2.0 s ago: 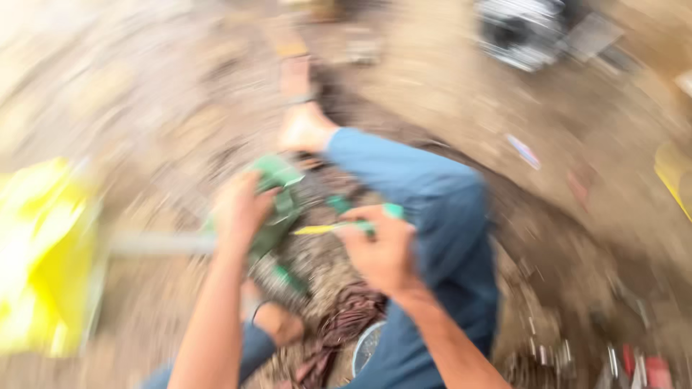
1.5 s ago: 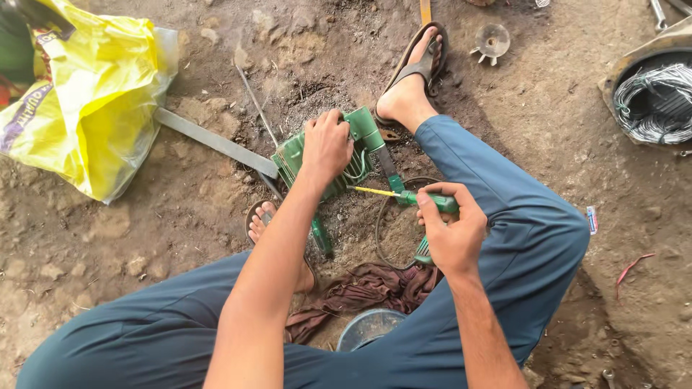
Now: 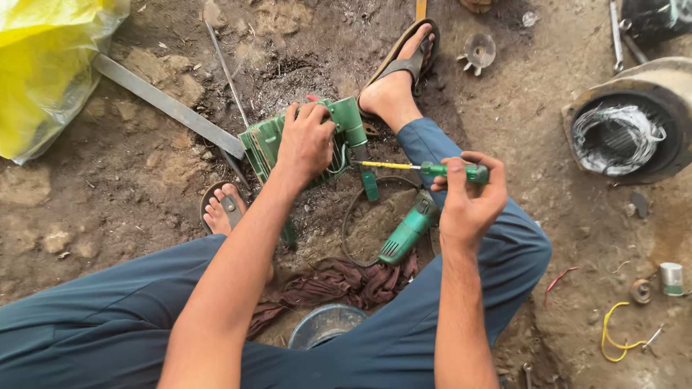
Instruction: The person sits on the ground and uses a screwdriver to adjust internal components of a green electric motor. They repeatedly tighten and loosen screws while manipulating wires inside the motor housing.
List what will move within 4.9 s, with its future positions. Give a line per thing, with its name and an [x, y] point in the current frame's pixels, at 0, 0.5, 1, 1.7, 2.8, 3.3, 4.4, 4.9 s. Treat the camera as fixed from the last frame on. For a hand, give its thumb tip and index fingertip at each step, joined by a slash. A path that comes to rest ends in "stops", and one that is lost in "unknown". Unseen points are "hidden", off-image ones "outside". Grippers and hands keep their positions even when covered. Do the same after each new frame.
green-handled screwdriver with yellow shaft: [422, 168] [416, 147] [379, 118] [384, 109] [383, 92] [360, 121] [338, 104] [322, 94]
green cylindrical capacitor with bracket: [348, 121] [349, 120] [350, 122] [350, 119] [337, 121] [336, 119] [336, 121] [335, 114]
left hand: [330, 136]/[330, 129] [311, 105]/[311, 100] [299, 91]/[298, 83] [298, 92]/[298, 85] [286, 96]/[284, 91] [284, 94]/[284, 89] [290, 95]/[293, 94] [289, 98]/[287, 95]
right hand: [456, 159]/[467, 154] [442, 138]/[455, 137] [399, 106]/[411, 105] [406, 91]/[413, 96] [391, 118]/[392, 86] [373, 126]/[370, 124] [347, 102]/[349, 93] [330, 90]/[333, 82]

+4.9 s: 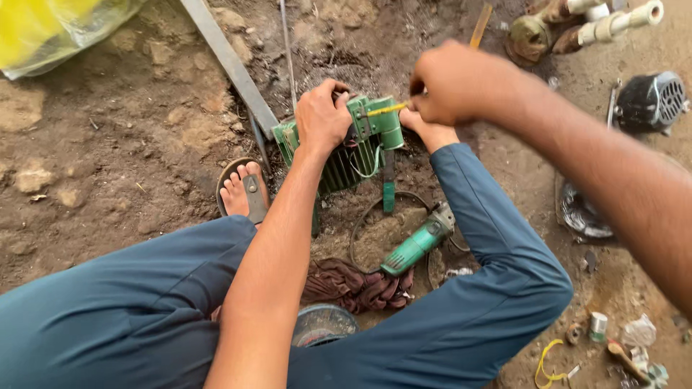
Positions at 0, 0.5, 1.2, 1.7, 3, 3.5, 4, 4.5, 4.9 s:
green-handled screwdriver with yellow shaft: [402, 106] [392, 108] hidden hidden [424, 117] [429, 129] [438, 131] [415, 128] [376, 107]
green finned electric motor: [328, 149] [330, 145] [357, 163] [349, 163] [351, 167] [343, 167] [334, 161] stops
green cylindrical capacitor with bracket: [386, 122] [386, 123] [393, 137] [399, 147] [400, 151] [394, 145] [380, 133] [377, 132] [374, 131]
left hand: [346, 94]/[345, 89] [347, 97]/[346, 93] [343, 89]/[345, 74] [390, 119]/[395, 109] [392, 130]/[384, 113] [383, 135]/[377, 123] [345, 130]/[348, 127] [341, 130]/[342, 128] [339, 127]/[338, 131]
right hand: [413, 105]/[415, 97] [429, 133]/[437, 105] [392, 127]/[399, 119] [375, 86]/[393, 75] [413, 130]/[429, 107] [413, 129]/[425, 102] [462, 139]/[463, 118] [413, 142]/[410, 134] [381, 112]/[367, 128]

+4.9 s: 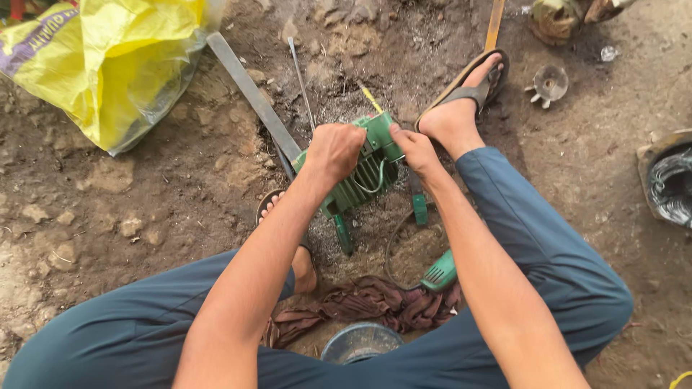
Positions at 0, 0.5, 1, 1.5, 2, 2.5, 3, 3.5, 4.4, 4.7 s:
green-handled screwdriver with yellow shaft: [383, 113] [392, 124] [396, 127] [401, 130] [402, 126] [404, 128] [400, 135] [399, 133] stops
left hand: [351, 139]/[350, 142] [361, 137]/[355, 134] [364, 131]/[348, 130] [360, 136]/[351, 137] [361, 137]/[351, 134] [351, 140]/[364, 131] [366, 135]/[353, 135] [357, 137]/[350, 136] [357, 139]/[346, 135] [351, 138]/[345, 134]
right hand: [386, 117]/[379, 135] [387, 140]/[394, 156] [388, 132]/[391, 148] [390, 136]/[396, 151] [388, 138]/[400, 144] [388, 140]/[402, 147] stops

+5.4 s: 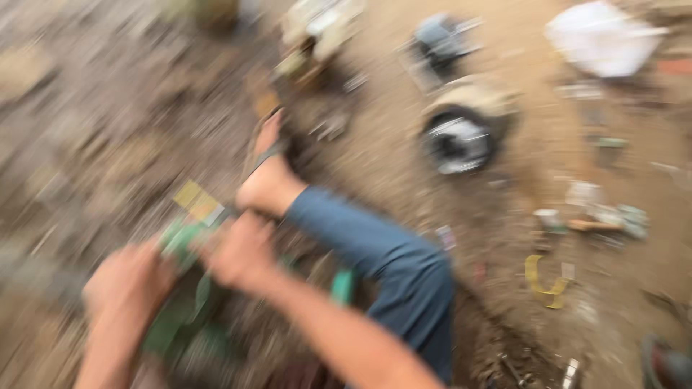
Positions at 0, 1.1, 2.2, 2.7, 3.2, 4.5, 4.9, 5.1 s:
green-handled screwdriver with yellow shaft: [214, 214] [196, 236] [169, 211] [165, 215] [167, 212] [158, 216] stops
green finned electric motor: [178, 297] [159, 290] [174, 287] [172, 292] [160, 297] [162, 295] [161, 295] [157, 297]
green cylindrical capacitor with bracket: [189, 240] [195, 278] hidden hidden hidden hidden hidden hidden
left hand: [168, 257]/[160, 255] [114, 219]/[108, 216] [176, 242]/[172, 238] [177, 242]/[175, 235] [132, 236]/[134, 236] [135, 241]/[138, 242] [133, 241]/[136, 242] [128, 241]/[130, 241]
right hand: [193, 246]/[230, 228] [188, 289]/[214, 270] [187, 242]/[178, 231] [190, 240]/[181, 231] [189, 238]/[182, 232] [175, 247]/[185, 235] [182, 249]/[176, 236] [181, 244]/[180, 235]

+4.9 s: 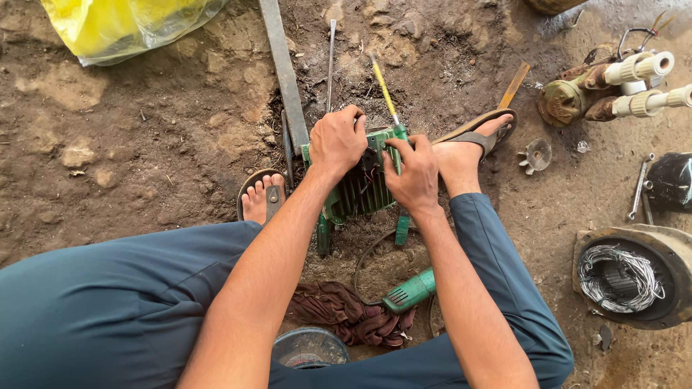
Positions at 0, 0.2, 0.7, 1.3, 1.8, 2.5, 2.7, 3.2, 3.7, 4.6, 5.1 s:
green-handled screwdriver with yellow shaft: [395, 117] [395, 117] [396, 111] [408, 148] [411, 141] [415, 139] [401, 139] [391, 134] [395, 134] [452, 187] [452, 185]
left hand: [363, 117]/[360, 119] [363, 115]/[360, 115] [366, 105]/[367, 108] [377, 136]/[402, 142] [393, 170]/[395, 176] [368, 134]/[368, 135] [337, 117]/[336, 113] [337, 130]/[336, 122] [337, 132]/[337, 123] [459, 202]/[470, 179] [459, 203]/[469, 174]
right hand: [384, 155]/[390, 142] [383, 150]/[389, 143] [381, 139]/[394, 140] [401, 185]/[402, 168] [401, 183]/[407, 171] [405, 174]/[407, 164] [395, 170]/[397, 162] [390, 166]/[391, 159] [381, 164]/[393, 160] [475, 202]/[481, 186] [475, 195]/[480, 180]

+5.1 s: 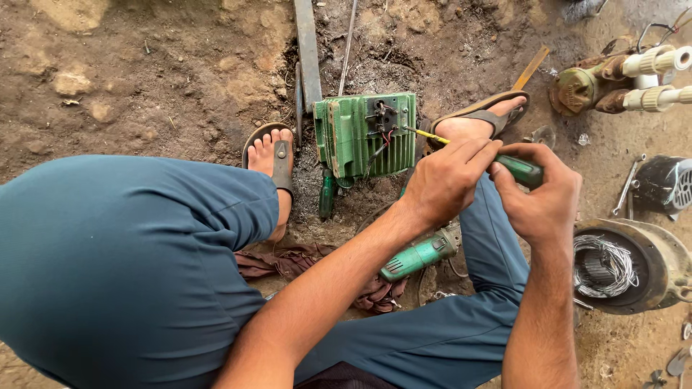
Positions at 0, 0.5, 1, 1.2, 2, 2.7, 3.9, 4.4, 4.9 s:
green-handled screwdriver with yellow shaft: [474, 150] [476, 147] [475, 143] [475, 134] [484, 130] [469, 115] [472, 116] [474, 117] [484, 127]
left hand: [478, 169]/[494, 140] [485, 166]/[496, 137] [488, 162]/[504, 133] [484, 143]/[512, 110] [489, 143]/[513, 111] [495, 125]/[506, 99] [510, 128]/[520, 85] [495, 127]/[513, 97] [500, 146]/[521, 107]
right hand: [496, 162]/[503, 148] [507, 144]/[521, 139] [521, 137]/[533, 136] [526, 155]/[541, 130] [543, 130]/[556, 129] [529, 122]/[537, 99] [553, 108]/[560, 96] [543, 123]/[556, 121] [539, 139]/[560, 120]

